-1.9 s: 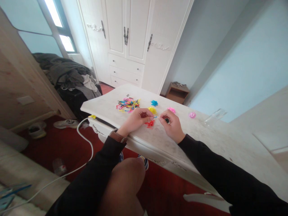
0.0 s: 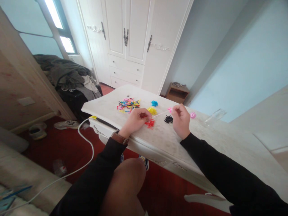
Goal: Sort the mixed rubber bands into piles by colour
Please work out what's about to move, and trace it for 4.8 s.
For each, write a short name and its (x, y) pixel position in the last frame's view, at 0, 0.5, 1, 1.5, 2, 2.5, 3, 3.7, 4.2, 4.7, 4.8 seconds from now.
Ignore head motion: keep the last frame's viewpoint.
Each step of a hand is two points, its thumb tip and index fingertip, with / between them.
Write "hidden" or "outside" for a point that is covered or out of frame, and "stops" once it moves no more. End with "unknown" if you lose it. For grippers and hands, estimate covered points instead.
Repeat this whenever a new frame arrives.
pink rubber band: (161, 113) (175, 107) (175, 110) hidden hidden hidden hidden hidden hidden hidden hidden
blue rubber band: hidden hidden hidden (155, 116) (156, 118) (157, 118) (162, 113) (160, 104) (155, 102) hidden hidden
left hand: (151, 119)/(152, 120) (152, 117)/(152, 118) (152, 117)/(154, 117) (155, 120)/(152, 118) (156, 121)/(155, 120) (155, 120)/(154, 120) (150, 118)/(150, 119) (151, 115)/(151, 115) (155, 117)/(151, 113) (156, 120)/(155, 112) (156, 120)/(156, 114)
right hand: (171, 110)/(171, 113) (175, 107)/(175, 109) (176, 108)/(176, 109) (162, 116)/(161, 115) (159, 119)/(157, 120) (159, 118)/(159, 121) (172, 109)/(172, 111) (163, 106)/(162, 106) (156, 103)/(155, 103) (153, 117)/(150, 116) (152, 118)/(150, 117)

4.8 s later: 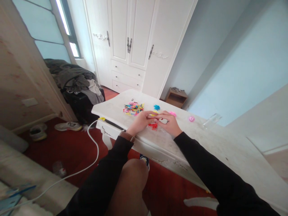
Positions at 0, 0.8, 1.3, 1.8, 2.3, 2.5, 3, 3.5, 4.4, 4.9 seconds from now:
left hand: (160, 122)/(159, 117) (159, 119)/(155, 118) (151, 113)/(150, 113) (154, 115)/(153, 115) (154, 114)/(153, 116) (155, 116)/(153, 116) (157, 116)/(153, 116) (157, 116)/(153, 117) (153, 117)/(153, 117) (152, 115)/(151, 111)
right hand: (156, 120)/(154, 119) (158, 116)/(157, 118) (155, 119)/(155, 121) (152, 120)/(152, 121) (156, 117)/(155, 119) (157, 116)/(156, 118) (158, 115)/(157, 118) stops

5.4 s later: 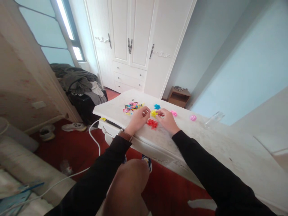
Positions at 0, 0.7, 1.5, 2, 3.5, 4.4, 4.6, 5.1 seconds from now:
left hand: (147, 114)/(149, 113) (126, 110)/(127, 111) (129, 110)/(129, 109) (129, 108)/(130, 107) (149, 118)/(151, 116) (148, 120)/(151, 116) (148, 120)/(151, 116) (149, 117)/(149, 118)
right hand: (157, 116)/(155, 114) (157, 118)/(155, 116) (156, 118)/(154, 118) (156, 119)/(154, 118) (153, 118)/(152, 118) (153, 119)/(152, 119) (153, 119)/(152, 119) (155, 116)/(155, 118)

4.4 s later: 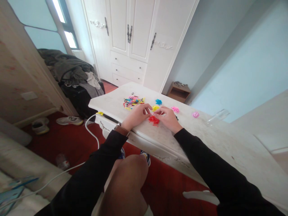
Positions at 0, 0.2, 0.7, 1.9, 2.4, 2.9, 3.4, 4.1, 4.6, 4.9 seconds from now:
pink rubber band: (153, 113) (152, 113) (154, 112) (162, 107) (155, 110) stops
right hand: (155, 114)/(154, 115) (155, 114)/(154, 115) (157, 111)/(157, 113) (172, 103)/(173, 105) (158, 111)/(159, 113) (158, 111)/(159, 113) (157, 112)/(158, 113) (161, 110)/(161, 112) (160, 112)/(160, 113) (159, 112)/(159, 114)

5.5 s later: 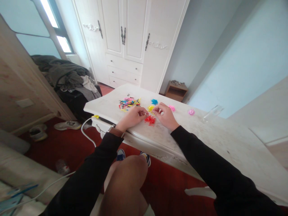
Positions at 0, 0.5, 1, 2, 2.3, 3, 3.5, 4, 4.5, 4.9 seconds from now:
pink rubber band: (150, 112) (150, 112) (150, 113) (150, 112) (157, 106) (174, 107) hidden hidden hidden hidden
left hand: (147, 116)/(148, 116) (148, 117)/(148, 117) (148, 117)/(148, 116) (148, 115)/(148, 118) (148, 114)/(148, 118) (147, 115)/(147, 119) (146, 114)/(147, 117) (125, 105)/(126, 104) (123, 103)/(124, 104) (122, 104)/(123, 103)
right hand: (153, 112)/(153, 113) (152, 111)/(153, 113) (152, 112)/(153, 114) (152, 112)/(153, 115) (160, 107)/(160, 109) (174, 107)/(174, 107) stops

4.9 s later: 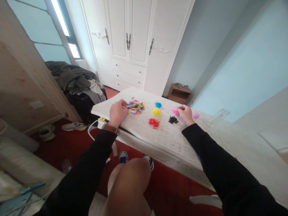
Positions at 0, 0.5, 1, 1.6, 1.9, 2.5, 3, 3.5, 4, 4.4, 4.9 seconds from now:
black rubber band: hidden hidden hidden hidden hidden hidden hidden hidden (132, 107) (152, 114) (153, 116)
left hand: (127, 107)/(127, 106) (126, 108)/(127, 105) (127, 109)/(128, 106) (126, 108)/(128, 104) (125, 109)/(128, 104) (126, 108)/(129, 105) (126, 109)/(129, 106) (125, 107)/(129, 105) (132, 108)/(133, 107) (152, 114)/(149, 111) (152, 118)/(152, 112)
right hand: (177, 110)/(178, 110) (177, 110)/(178, 110) (177, 110)/(177, 110) (177, 110)/(177, 110) (177, 110)/(177, 110) (177, 110)/(177, 110) (177, 110)/(177, 110) (177, 110)/(176, 110) (171, 108)/(170, 108) (154, 116)/(156, 116) (155, 116)/(156, 119)

